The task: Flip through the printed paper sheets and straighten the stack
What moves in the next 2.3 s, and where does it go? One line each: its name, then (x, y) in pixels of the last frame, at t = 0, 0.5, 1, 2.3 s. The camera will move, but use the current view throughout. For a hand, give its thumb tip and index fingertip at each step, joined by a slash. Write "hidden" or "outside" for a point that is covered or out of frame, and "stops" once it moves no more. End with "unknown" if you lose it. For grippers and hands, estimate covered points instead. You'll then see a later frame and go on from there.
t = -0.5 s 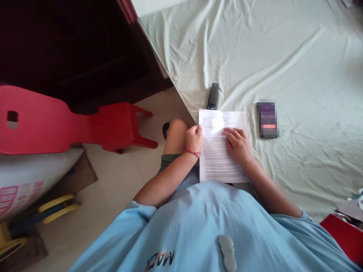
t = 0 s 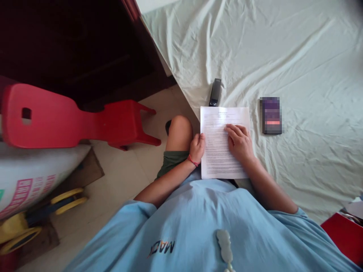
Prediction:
left hand: (204, 133)/(204, 141) (212, 144)/(215, 149) (209, 173)/(212, 177) (202, 127)/(202, 134)

